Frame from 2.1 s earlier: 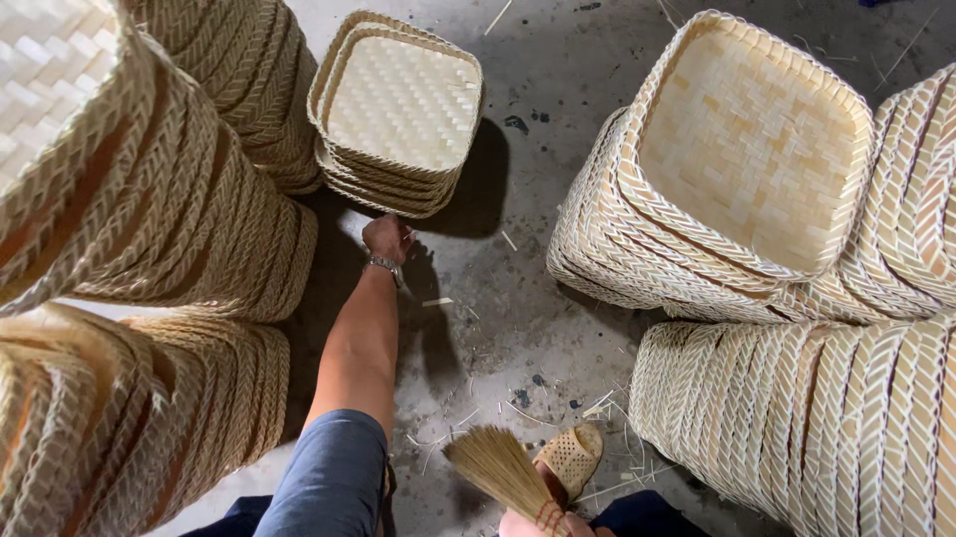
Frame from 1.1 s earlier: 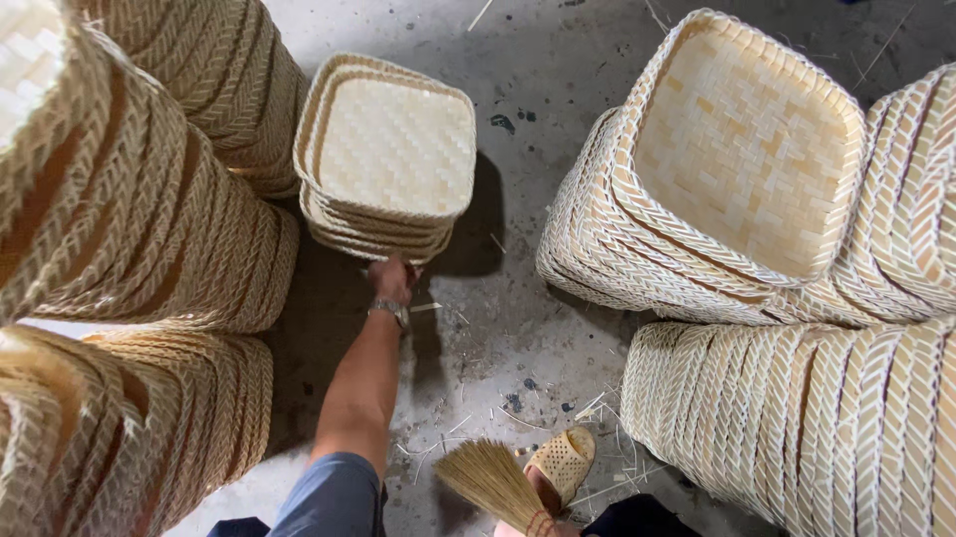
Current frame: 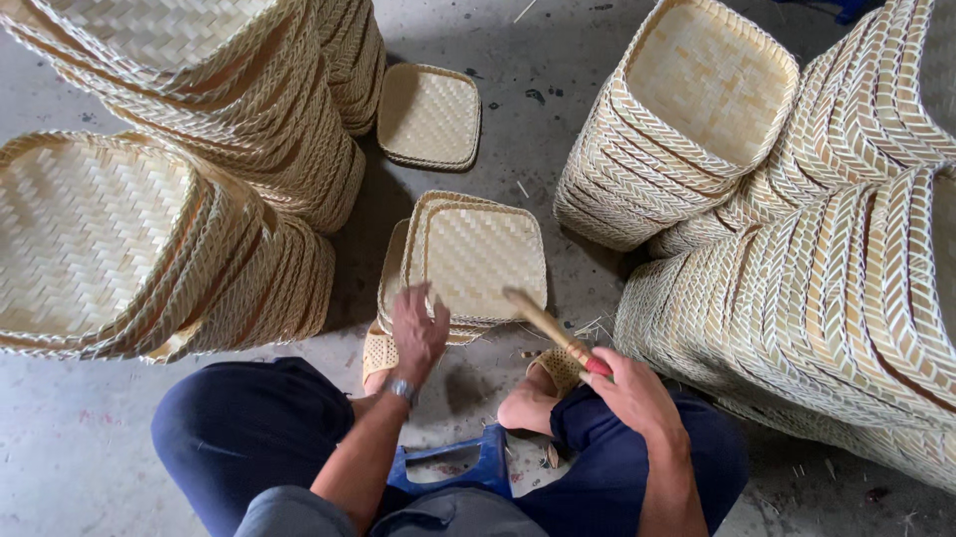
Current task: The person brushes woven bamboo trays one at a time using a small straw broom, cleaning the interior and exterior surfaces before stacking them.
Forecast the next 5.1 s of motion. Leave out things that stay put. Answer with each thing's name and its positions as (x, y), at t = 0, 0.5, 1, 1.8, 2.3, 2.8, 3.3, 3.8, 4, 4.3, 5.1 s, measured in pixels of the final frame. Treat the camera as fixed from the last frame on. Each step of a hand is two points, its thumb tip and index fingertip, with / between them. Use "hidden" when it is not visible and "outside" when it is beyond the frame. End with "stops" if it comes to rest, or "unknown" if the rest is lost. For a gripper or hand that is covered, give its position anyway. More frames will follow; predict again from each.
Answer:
small straw broom with red handle: (556, 331) (572, 302) (560, 244) (476, 344) (623, 251) (745, 270) (577, 305) (618, 348) (640, 308) (445, 356) (552, 311)
square woven bamboo tray: (482, 264) (484, 261) (494, 282) (492, 245) (517, 288) (543, 328) (524, 307) (491, 317) (473, 313) (491, 274) (464, 247)
left hand: (442, 301)/(430, 291) (436, 265)/(429, 265) (419, 291)/(424, 272) (414, 283)/(412, 255) (425, 284)/(431, 261) (474, 307)/(461, 271) (518, 322)/(512, 287) (433, 342)/(447, 306) (417, 342)/(431, 305) (435, 321)/(446, 284) (397, 292)/(403, 255)
right hand: (586, 380)/(596, 358) (595, 359)/(597, 349) (573, 306)/(572, 288) (545, 365)/(535, 347) (620, 350)/(638, 344) (625, 349)/(643, 336) (557, 402)/(583, 377) (635, 366)/(638, 358) (651, 359)/(651, 351) (548, 427)/(523, 396) (587, 374)/(580, 347)

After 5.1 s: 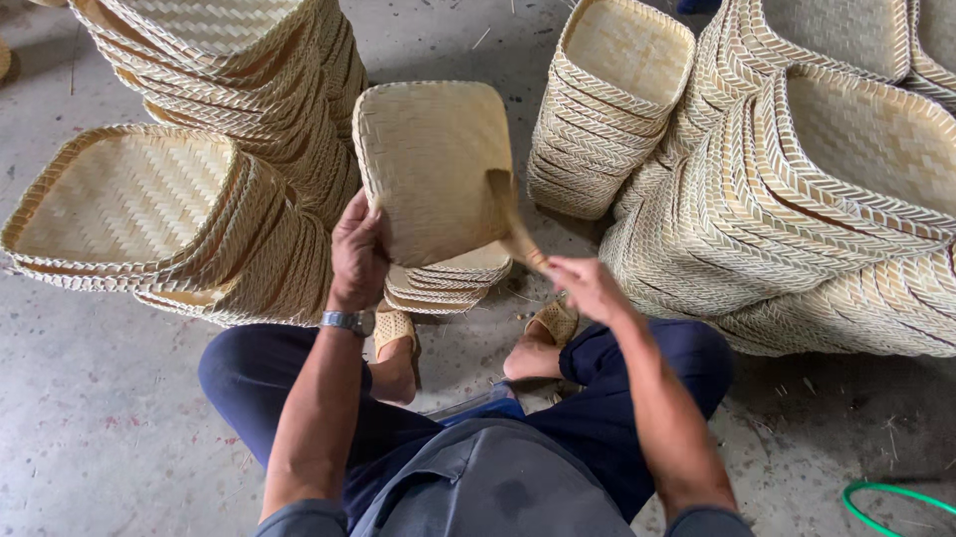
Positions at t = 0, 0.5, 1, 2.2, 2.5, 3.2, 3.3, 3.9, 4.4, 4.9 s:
small straw broom with red handle: (515, 228) (566, 218) (632, 147) (509, 265) (497, 247) (491, 263) (506, 271) (544, 243) (502, 208) (547, 155)
square woven bamboo tray: (435, 172) (429, 172) (500, 182) (569, 28) (604, 42) (622, 54) stops
square woven bamboo tray: (475, 257) (475, 257) (475, 257) (475, 257) (475, 257) (475, 257) (475, 257) (487, 168) (481, 178) (435, 233)
left hand: (386, 215)/(388, 187) (404, 205)/(402, 184) (498, 271)/(519, 247) (459, 51)/(454, 58) (518, 23)/(506, 16) (503, 58)/(489, 68) (466, 113)/(458, 119) (433, 274)/(433, 273) (428, 290)/(436, 266) (426, 303)/(432, 280)
right hand: (551, 272)/(544, 259) (574, 264)/(576, 257) (570, 222)/(587, 230) (538, 300)/(554, 296) (530, 288)/(543, 283) (531, 300)/(537, 296) (541, 304)/(542, 303) (563, 277)/(574, 279) (534, 239)/(527, 230) (557, 221)/(577, 208)

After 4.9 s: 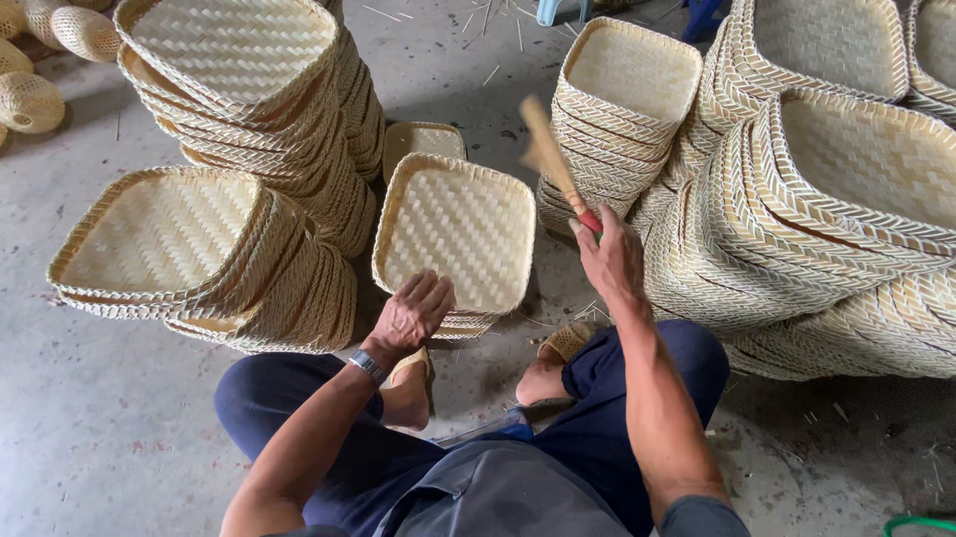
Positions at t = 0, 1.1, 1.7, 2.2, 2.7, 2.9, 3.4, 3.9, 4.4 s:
small straw broom with red handle: (556, 164) (504, 176) (469, 205) (598, 156) (475, 189) (538, 163) (515, 188) (481, 255) (586, 138)
square woven bamboo tray: (456, 234) (483, 254) (450, 224) (481, 246) (488, 243) (489, 227) (464, 228) (432, 189) (450, 190)
left hand: (443, 312)/(449, 290) (402, 231)/(419, 226) (384, 229)/(390, 216) (401, 230)/(385, 214) (485, 209)/(482, 193) (461, 219)/(460, 194) (427, 224)/(426, 197) (373, 209)/(374, 185) (481, 264)/(492, 244)
right hand: (569, 228)/(588, 214) (542, 248)/(546, 220) (518, 259)/(519, 251) (558, 242)/(573, 222) (507, 271)/(522, 249) (550, 253)/(548, 237) (547, 253)/(545, 246) (520, 292)/(512, 277) (552, 228)/(562, 238)

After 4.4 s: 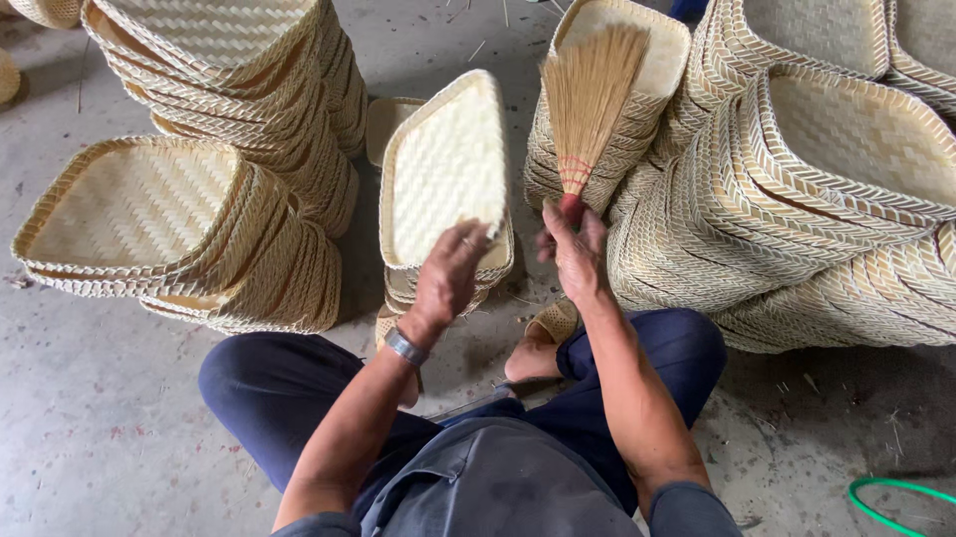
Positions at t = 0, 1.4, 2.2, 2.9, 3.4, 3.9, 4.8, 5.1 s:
small straw broom with red handle: (586, 119) (424, 243) (626, 96) (593, 111) (618, 121) (663, 129) (677, 140) (607, 209)
square woven bamboo tray: (444, 172) (456, 187) (454, 191) (480, 203) (499, 203) (535, 205) (538, 162) (501, 100)
left hand: (475, 246)/(487, 226) (395, 226)/(383, 193) (377, 226)/(374, 203) (457, 218)/(438, 176) (447, 206)/(419, 171) (371, 228)/(347, 215) (455, 235)/(455, 212) (423, 178)/(423, 157)
right hand: (549, 211)/(558, 222) (489, 277)/(479, 252) (594, 195)/(612, 189) (559, 216)/(584, 209) (575, 219)/(598, 216) (606, 223)/(628, 224) (626, 185)/(640, 188) (599, 265)/(617, 273)

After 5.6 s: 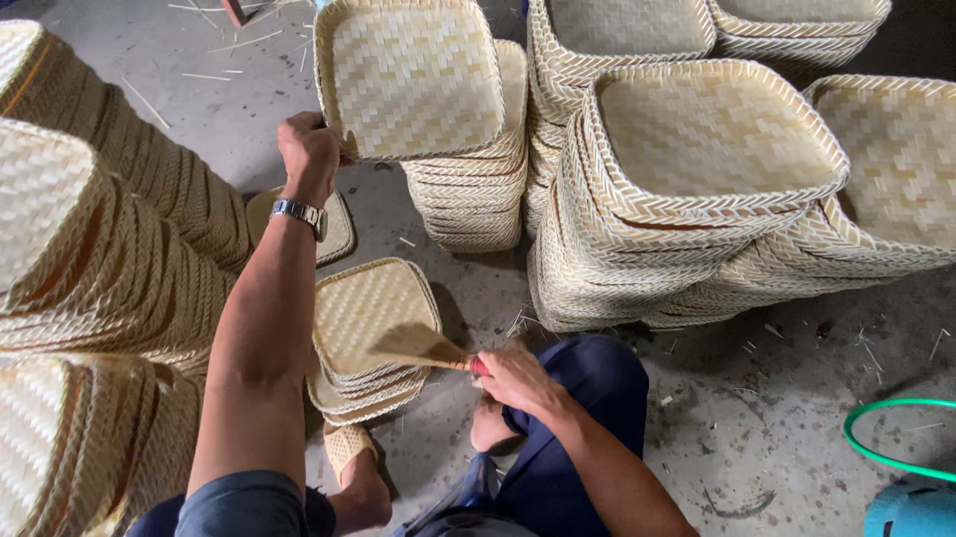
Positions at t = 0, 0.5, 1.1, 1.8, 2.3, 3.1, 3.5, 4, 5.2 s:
small straw broom with red handle: (426, 352) (414, 350) (459, 342) (361, 349) (345, 336) (461, 211) (418, 261) (378, 278) (370, 356)
square woven bamboo tray: (409, 78) (461, 73) (446, 87) stops
square woven bamboo tray: (375, 316) (375, 316) (375, 316) (353, 319) (378, 326) (394, 327) (373, 338) (339, 339) (284, 331)
left hand: (335, 125)/(341, 119) (385, 101)/(387, 107) (343, 347)/(301, 347) (304, 375)/(310, 365) (328, 375)/(322, 358) (311, 374)/(319, 356) (350, 335)/(339, 317) (306, 378)/(320, 362) (268, 377)/(270, 357)
right hand: (475, 380)/(487, 365) (465, 379)/(477, 363) (494, 366)/(503, 361) (415, 362)/(406, 337) (385, 336)/(380, 334) (453, 301)/(466, 288) (416, 352)/(436, 338) (450, 319)/(443, 298) (421, 381)/(417, 376)

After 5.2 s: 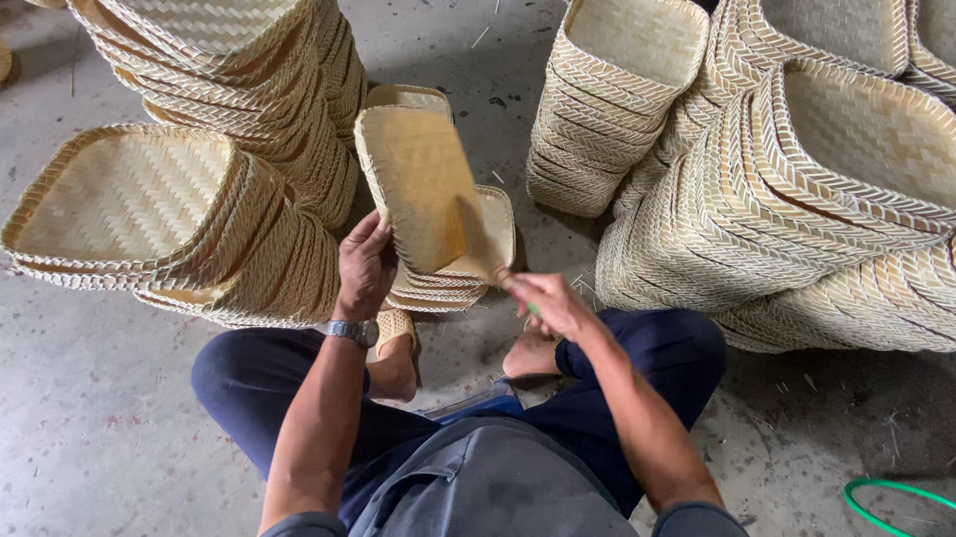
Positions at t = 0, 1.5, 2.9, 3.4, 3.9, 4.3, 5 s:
small straw broom with red handle: (475, 246) (629, 140) (493, 258) (540, 262) (533, 244) (566, 196) (579, 194)
square woven bamboo tray: (418, 189) (509, 260) (616, 42) (626, 42) stops
square woven bamboo tray: (485, 231) (485, 231) (485, 231) (485, 231) (563, 119) (760, 86) (578, 308)
left hand: (390, 224)/(397, 208) (418, 269)/(421, 257) (539, 33)/(526, 29) (453, 154)/(443, 156) (434, 294)/(435, 293) (476, 313)/(481, 306) (395, 256)/(412, 265)
right hand: (515, 284)/(506, 283) (604, 224)/(611, 230) (531, 299)/(546, 292) (560, 295)/(557, 289) (551, 284)/(563, 282) (553, 258)/(575, 264) (562, 269)/(578, 267)

